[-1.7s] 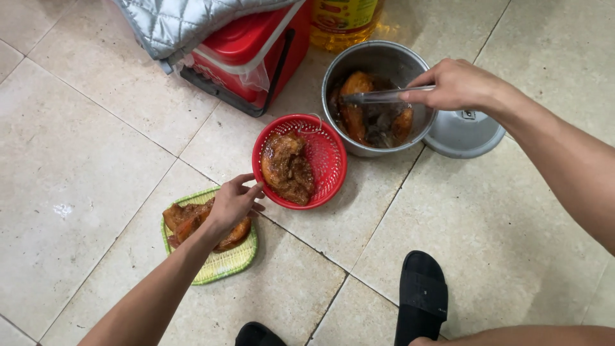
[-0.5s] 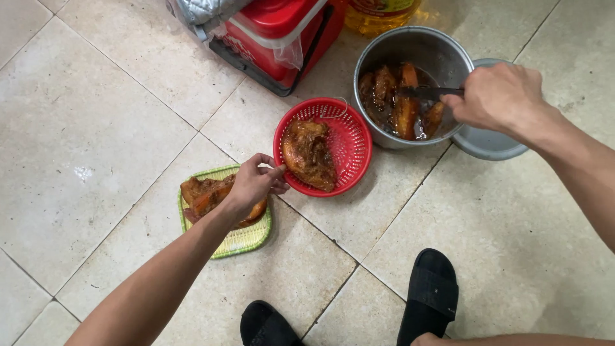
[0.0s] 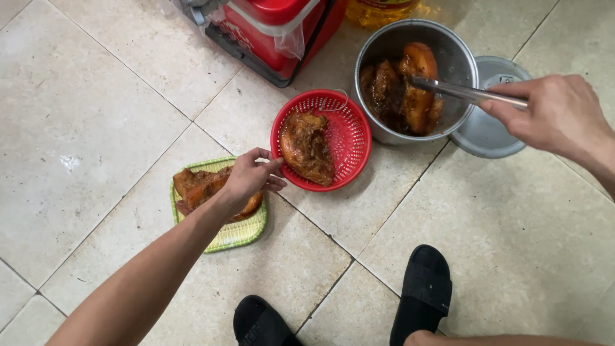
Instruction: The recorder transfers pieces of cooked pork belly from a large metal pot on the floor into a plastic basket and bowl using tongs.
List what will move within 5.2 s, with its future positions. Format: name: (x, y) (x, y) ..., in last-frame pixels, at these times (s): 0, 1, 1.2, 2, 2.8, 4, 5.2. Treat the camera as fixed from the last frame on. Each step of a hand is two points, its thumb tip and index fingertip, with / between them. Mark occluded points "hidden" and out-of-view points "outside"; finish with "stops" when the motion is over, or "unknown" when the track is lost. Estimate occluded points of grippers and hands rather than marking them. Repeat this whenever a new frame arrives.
metal tongs: (461, 92) (482, 101) (478, 104) (486, 96) (370, 137) (385, 117) (405, 95)
braised pork belly piece: (419, 88) (432, 70) (428, 75) (413, 66) (333, 121) (337, 132) (338, 136)
left hand: (278, 159)/(279, 162) (277, 159)/(274, 146) (277, 159)/(274, 146) (277, 158)/(277, 146) stops
right hand: (486, 113)/(498, 99) (507, 128)/(516, 112) (501, 127)/(510, 111) (517, 116)/(513, 97) (397, 162)/(397, 137) (407, 124)/(420, 113) (435, 112)/(432, 92)

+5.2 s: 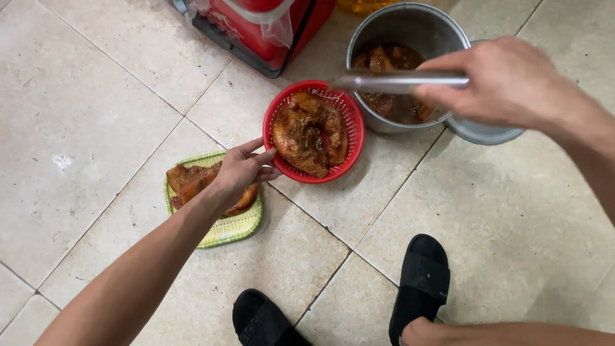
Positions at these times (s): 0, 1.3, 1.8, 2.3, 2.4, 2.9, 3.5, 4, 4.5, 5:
metal tongs: (396, 82) (444, 75) (434, 78) (406, 80) (408, 78) (458, 87) (477, 66) (478, 54) (484, 48) (475, 57)
wide curved pork belly piece: (381, 62) (405, 80) (404, 82) (393, 78) (391, 78) (415, 62) (438, 20) (439, 11) (441, 7) (431, 19)
right hand: (426, 97)/(424, 78) (469, 83)/(480, 77) (459, 81)/(470, 76) (430, 86)/(440, 76) (432, 83)/(438, 76) (476, 109)/(482, 92) (492, 99)/(506, 77) (495, 91)/(510, 68) (499, 84)/(515, 62) (492, 91)/(507, 63)

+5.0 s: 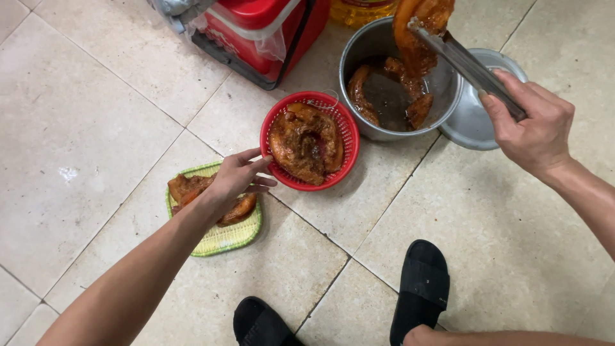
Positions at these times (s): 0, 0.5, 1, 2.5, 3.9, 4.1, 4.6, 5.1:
metal tongs: (465, 65) (441, 100) (368, 116) (360, 84) (418, 91) (392, 110) (418, 92) (407, 93)
wide curved pork belly piece: (420, 31) (400, 78) (314, 114) (314, 135) stops
reddish-skinned pork belly strip: (359, 92) (359, 92) (359, 92) (359, 92) (359, 92) (379, 100) (389, 93) (390, 90)
right hand: (483, 98)/(496, 71) (464, 123)/(465, 102) (406, 127)/(395, 111) (396, 90)/(387, 75) (439, 108)/(442, 89) (416, 125)/(422, 104) (441, 102)/(446, 88) (426, 102)/(434, 88)

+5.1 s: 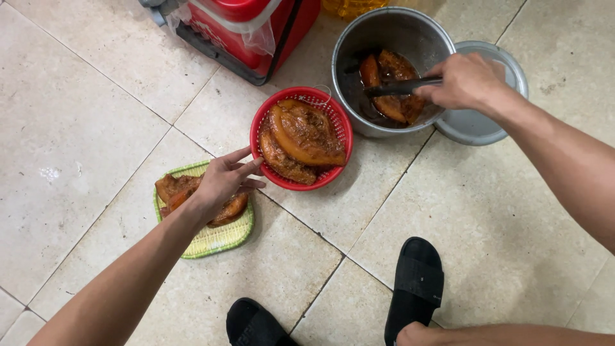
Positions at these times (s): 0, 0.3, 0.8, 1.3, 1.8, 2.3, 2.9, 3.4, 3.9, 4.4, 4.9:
metal tongs: (400, 88) (397, 81) (432, 65) (458, 62) (445, 64) (442, 63) (438, 62) (441, 68) (418, 70) (353, 88) (346, 93)
reddish-skinned pork belly strip: (380, 90) (373, 87) (392, 78) (401, 82) (390, 83) (386, 81) (383, 83) (384, 88) (341, 96) (312, 118) (299, 116)
right hand: (418, 98)/(427, 83) (421, 89)/(425, 78) (466, 66)/(471, 67) (498, 59)/(495, 67) (485, 61)/(481, 70) (481, 57)/(484, 73) (475, 58)/(477, 69) (478, 64)/(477, 71) (463, 67)/(460, 61) (381, 82)/(376, 65) (383, 89)/(369, 71)

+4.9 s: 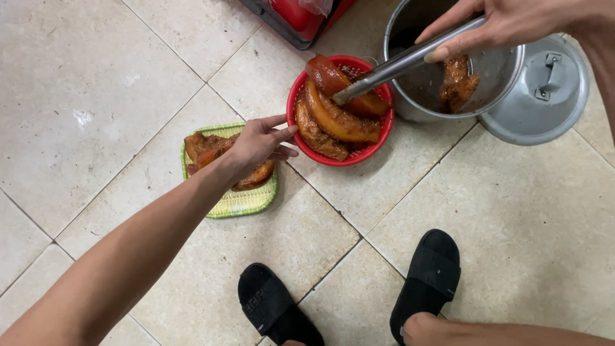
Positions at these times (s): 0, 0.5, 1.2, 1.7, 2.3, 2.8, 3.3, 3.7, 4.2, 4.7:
metal tongs: (399, 65) (416, 69) (415, 55) (408, 61) (402, 33) (389, 51) (416, 37) (504, 71) (497, 70) (488, 69)
reddish-skinned pork belly strip: (344, 86) (353, 82) (361, 76) (357, 82) (363, 79) (358, 84) (367, 82) stops
narrow pork belly strip: (457, 79) (457, 79) (457, 79) (457, 79) (457, 79) (457, 79) (457, 79) (457, 79) (470, 62) (466, 62)
right hand: (442, 65)/(429, 44) (458, 68)/(448, 56) (452, 51)/(448, 28) (444, 57)/(436, 40) (440, 35)/(435, 23) (429, 53)/(417, 30) (459, 43)/(453, 20) (541, 68)/(539, 45) (535, 67)/(521, 39) (524, 69)/(504, 43)

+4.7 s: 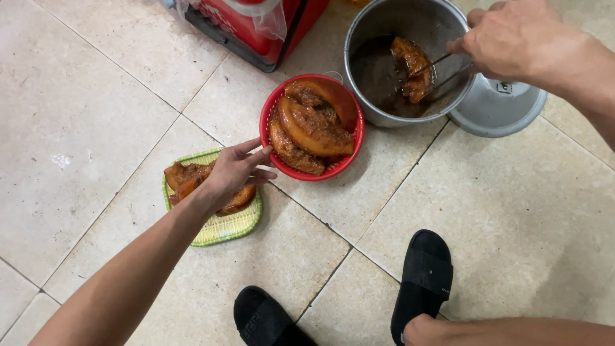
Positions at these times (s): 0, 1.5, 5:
metal tongs: (440, 73) (425, 73) (432, 66)
right hand: (472, 70)/(451, 47) (454, 79)/(456, 61) (452, 69)/(481, 64)

